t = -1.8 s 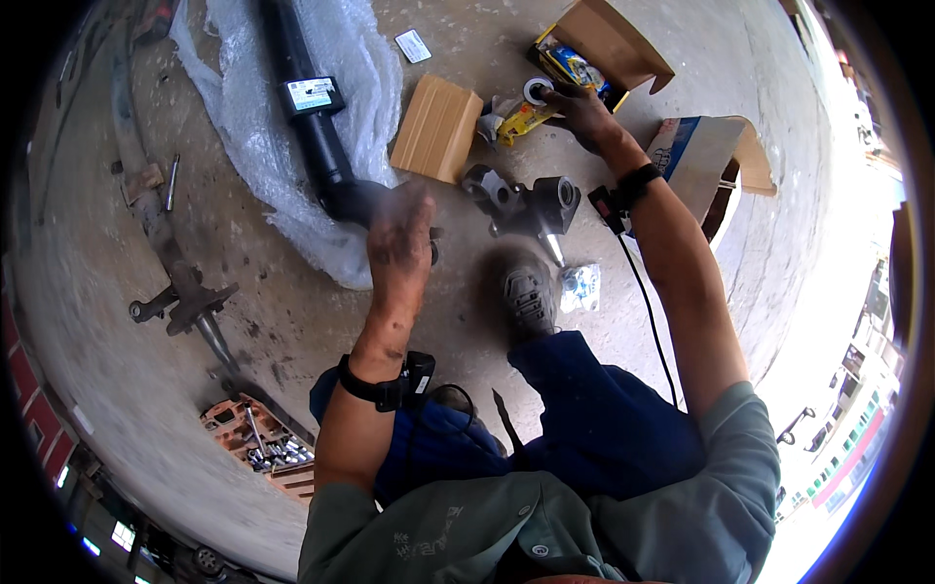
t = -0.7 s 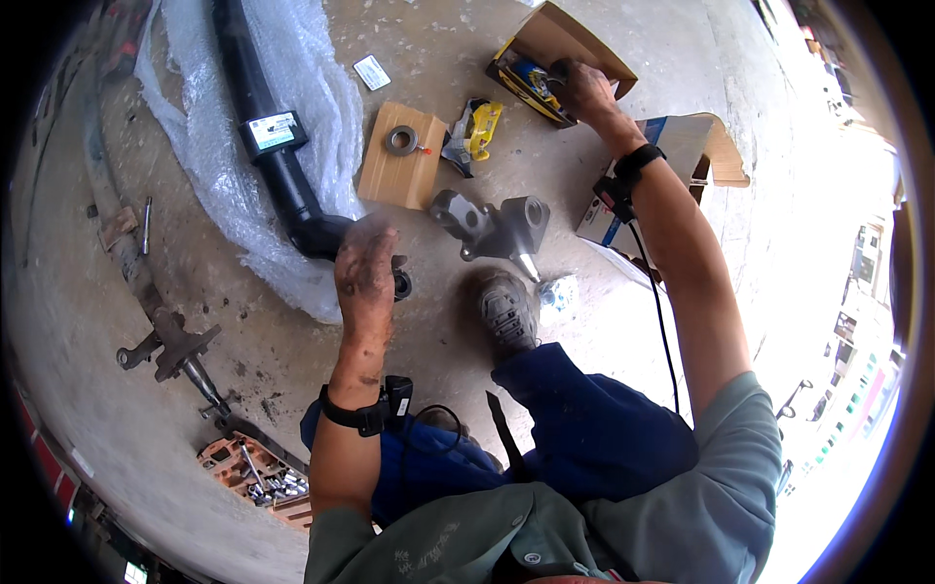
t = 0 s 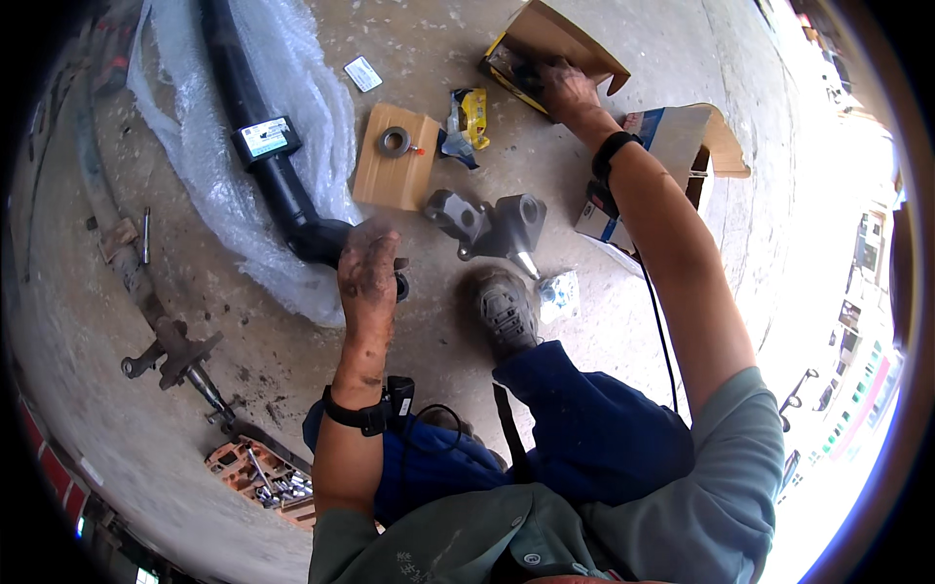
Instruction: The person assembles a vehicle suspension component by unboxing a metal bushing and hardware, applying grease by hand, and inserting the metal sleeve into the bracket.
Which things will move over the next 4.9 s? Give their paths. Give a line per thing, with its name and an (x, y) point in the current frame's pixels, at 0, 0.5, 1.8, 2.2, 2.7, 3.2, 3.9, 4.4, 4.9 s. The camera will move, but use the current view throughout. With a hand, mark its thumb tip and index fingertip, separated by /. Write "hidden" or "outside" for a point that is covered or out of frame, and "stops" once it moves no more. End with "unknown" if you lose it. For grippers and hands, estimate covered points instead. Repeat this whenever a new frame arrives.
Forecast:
yellow and black grease packet: (526, 73) (499, 136) (500, 267) (511, 260) (565, 146) (513, 150) stops
left hand: (387, 234)/(389, 222) (422, 223)/(434, 205) (480, 267)/(478, 247) (488, 277)/(486, 260) (498, 287)/(482, 242) (465, 275)/(456, 247) (446, 270)/(436, 243) (438, 266)/(431, 242) (488, 264)/(480, 241)
right hand: (544, 84)/(541, 64) (526, 119)/(494, 107) (501, 264)/(482, 238) (495, 265)/(492, 250) (571, 114)/(573, 116) (543, 88)/(555, 83) (460, 113)/(457, 81) (578, 121)/(580, 109) (564, 301)/(568, 282)

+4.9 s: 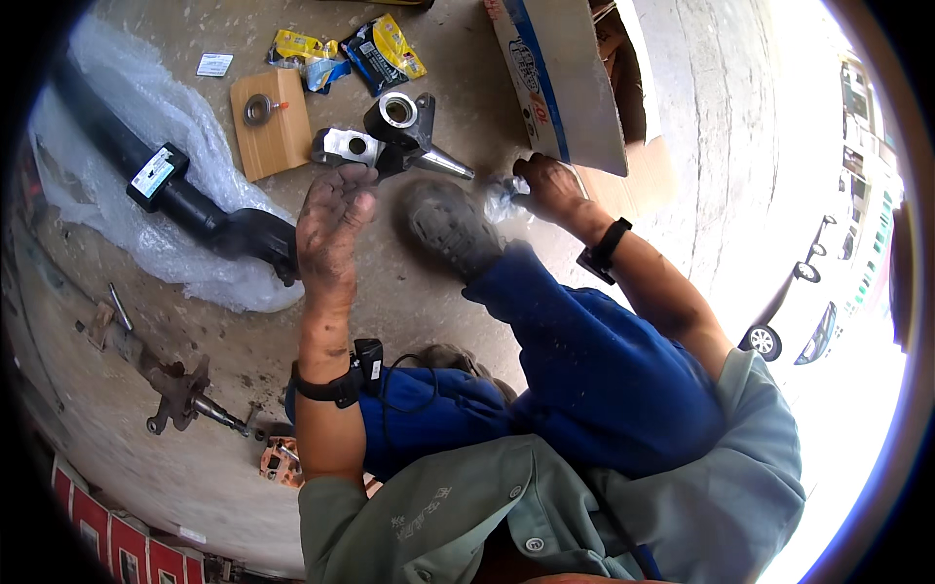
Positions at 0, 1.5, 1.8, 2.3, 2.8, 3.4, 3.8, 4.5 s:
clear plastic bag with blue print: (505, 199) (390, 185) (385, 187) (365, 201) (367, 209) (374, 204) (383, 201) (416, 238)
bunch of metal washers, caps and pins: hidden (394, 183) (399, 189) (381, 195) (380, 202) (385, 194) (395, 187) hidden
left hand: (364, 193)/(362, 169) (342, 191)/(367, 191) (346, 203)/(357, 188) (341, 195)/(359, 175) (318, 198)/(340, 187) (323, 198)/(333, 181) (315, 194)/(333, 183) (420, 232)/(410, 214)
right hand: (521, 192)/(519, 170) (441, 146)/(439, 148) (439, 142)/(434, 139) (407, 182)/(390, 139) (406, 180)/(387, 133) (409, 145)/(400, 136) (411, 128)/(409, 140) (440, 268)/(386, 183)

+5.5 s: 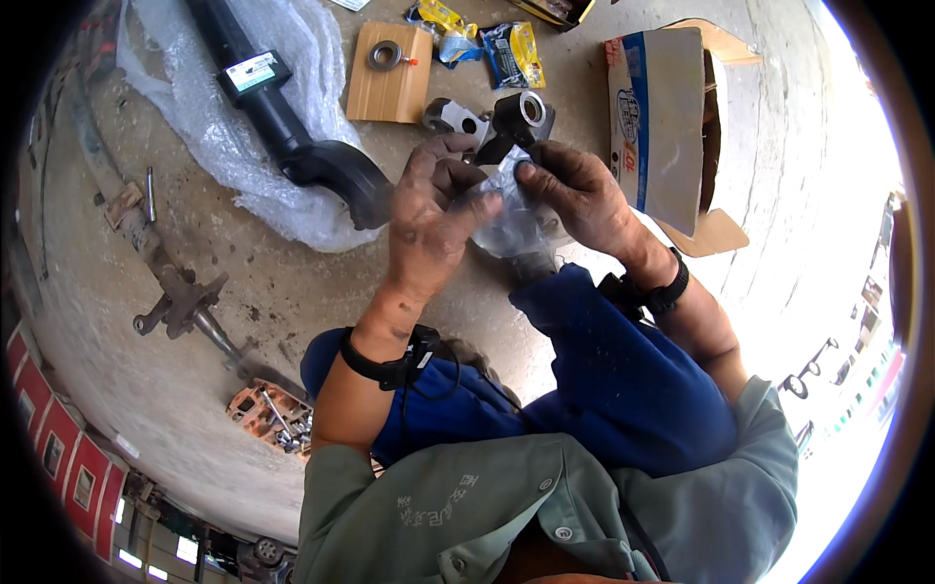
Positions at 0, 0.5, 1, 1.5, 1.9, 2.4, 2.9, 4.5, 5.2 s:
clear plastic bag with blue print: (510, 207) (505, 199) (509, 189) (500, 179) (506, 162) (475, 178) (472, 158) (504, 133) (515, 146)
bunch of metal washers, caps and pins: hidden hidden hidden hidden hidden hidden (476, 149) (500, 149) (523, 179)
left hand: (498, 199)/(470, 143) (494, 182)/(480, 158) (492, 157)/(490, 167) (486, 157)/(476, 154) (491, 155)/(479, 146) (483, 172)/(469, 160) (450, 135)/(420, 124) (470, 174)/(460, 125) (494, 184)/(493, 155)
right hand: (522, 176)/(513, 173) (511, 206)/(510, 169) (498, 206)/(510, 177) (481, 193)/(500, 169) (496, 184)/(498, 143) (469, 194)/(471, 168) (490, 160)/(488, 142) (515, 110)/(485, 113) (515, 121)/(484, 116)

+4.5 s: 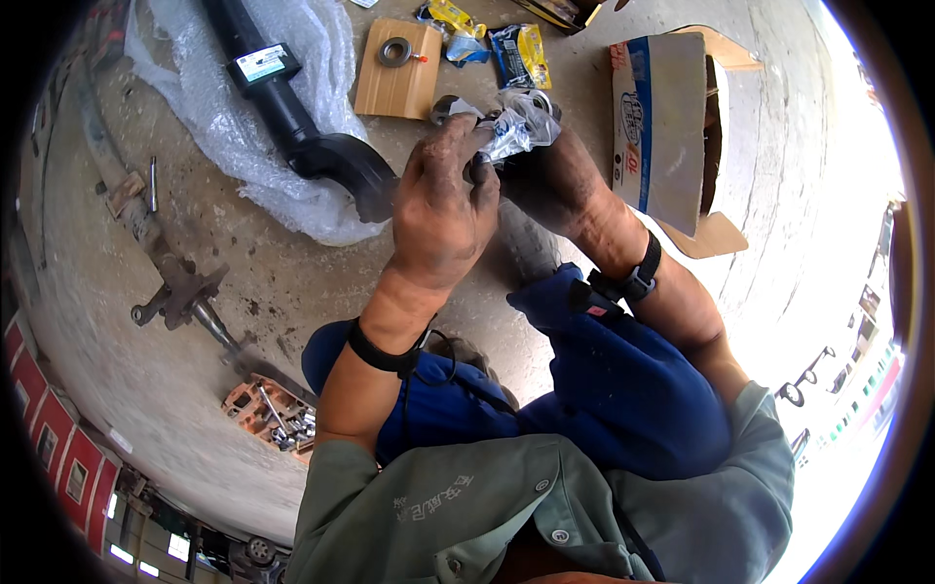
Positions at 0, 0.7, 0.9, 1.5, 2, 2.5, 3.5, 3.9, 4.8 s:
clear plastic bag with blue print: (511, 127) (521, 141) (519, 139) (479, 117) (468, 128) (464, 126) (451, 115) (434, 122) (418, 129)
bunch of metal washers, caps and pins: (507, 143) (528, 174) (528, 172) (510, 163) (498, 173) (482, 170) (488, 163) (493, 163) (497, 184)
left hand: (477, 166)/(469, 117) (500, 177)/(501, 147) (498, 172)/(497, 141) (476, 152)/(462, 124) (438, 137)/(431, 118) (457, 154)/(455, 115) (422, 128)/(423, 124) (416, 137)/(415, 116) (372, 132)/(392, 145)
right hand: (522, 106)/(492, 108) (521, 118)/(491, 112) (519, 119)/(488, 114) (515, 109)/(482, 116) (492, 137)/(477, 127) (484, 132)/(467, 134) (491, 118)/(461, 124) (489, 119)/(465, 130) (469, 150)/(447, 140)

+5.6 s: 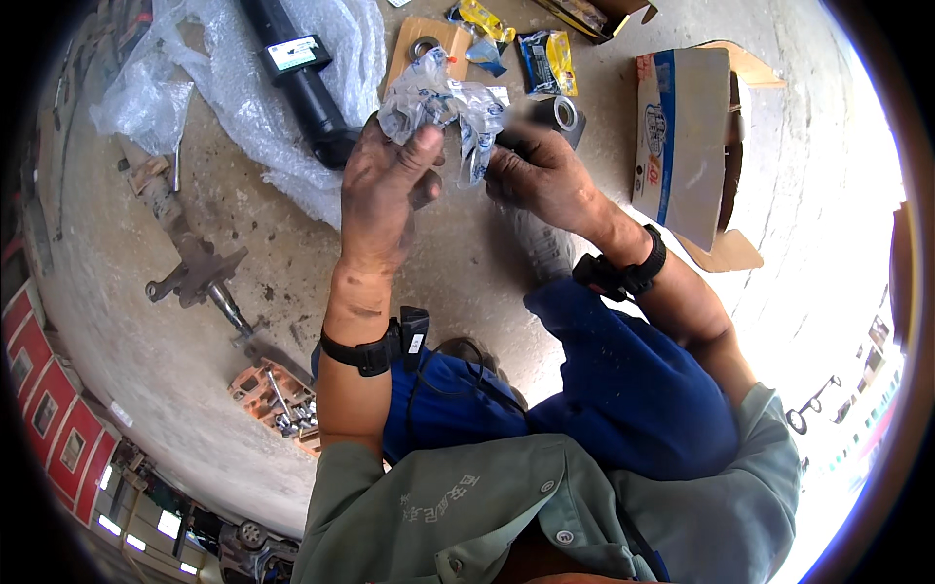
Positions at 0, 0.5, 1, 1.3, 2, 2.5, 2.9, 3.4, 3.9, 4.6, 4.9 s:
clear plastic bag with blue print: (446, 111) (471, 137) (498, 142) (375, 208) (354, 152) (259, 199) (398, 108) (542, 71) (597, 93) (637, 64) (609, 75)
bunch of metal washers, caps and pins: (514, 181) (506, 177) (526, 146) (540, 124) (620, 100) (661, 77) (637, 163) (619, 157) (663, 147) (714, 143) (676, 144)
left hand: (422, 129)/(434, 111) (463, 153)/(448, 128) (409, 135)/(418, 119) (363, 137)/(390, 129) (350, 121)/(376, 117) (240, 171)/(273, 162) (374, 98)/(411, 86) (500, 78)/(542, 72) (531, 84)/(570, 93) (569, 120)/(575, 91) (626, 153)/(629, 119)
right hand: (486, 150)/(479, 168) (503, 121)/(479, 129) (522, 106)/(488, 114) (535, 91)/(506, 121) (602, 68)/(607, 93) (647, 61)/(643, 66) (580, 123)/(559, 145) (570, 118)/(550, 135) (604, 110)/(580, 126) (650, 110)/(636, 110) (615, 119)/(601, 121)

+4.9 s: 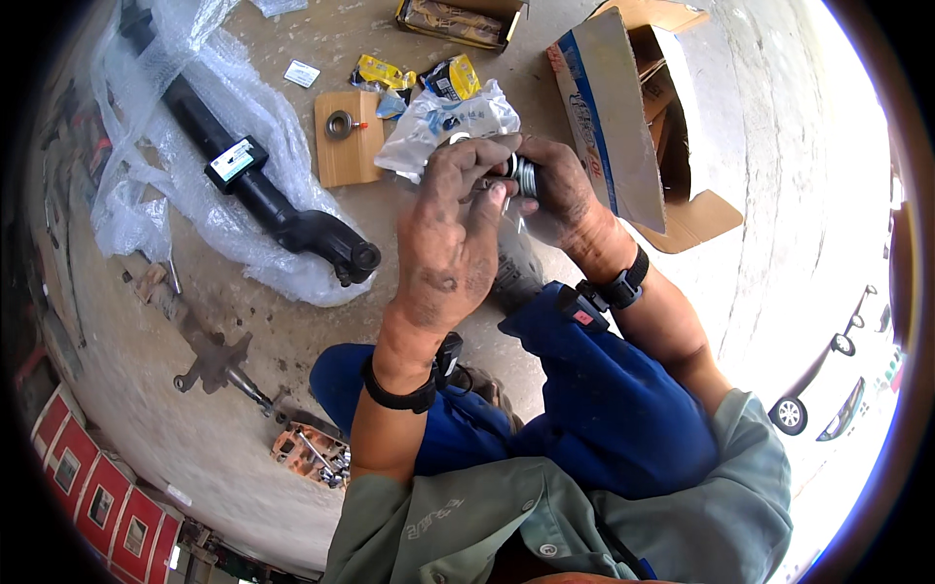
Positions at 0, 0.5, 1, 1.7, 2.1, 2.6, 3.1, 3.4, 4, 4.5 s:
clear plastic bag with blue print: (446, 124) (412, 270) stops
bunch of metal washers, caps and pins: (519, 175) (496, 204) (518, 226) (550, 116) (523, 79) (514, 80) stops
torn yellow and blue wrapper: (383, 80) (383, 80) (383, 80) (383, 80) (383, 80) (383, 80) (383, 80) (383, 80) (383, 80) (355, 15)
left hand: (506, 185)/(500, 148) (512, 198)/(465, 139) (499, 227)/(467, 168) (420, 257)/(414, 231) (420, 259)/(414, 236) (420, 260)/(415, 237) (420, 276)/(426, 260) (449, 294)/(454, 279) (447, 307)/(436, 293) (432, 308)/(421, 299)
right hand: (511, 140)/(493, 149) (480, 151)/(459, 168) (484, 181)/(470, 197) (548, 94)/(546, 103) (533, 78)/(536, 69) (548, 85)/(550, 71) (515, 37)/(519, 49) (511, 28)/(523, 39) (409, 76)/(420, 61) (382, 29)/(396, 29)

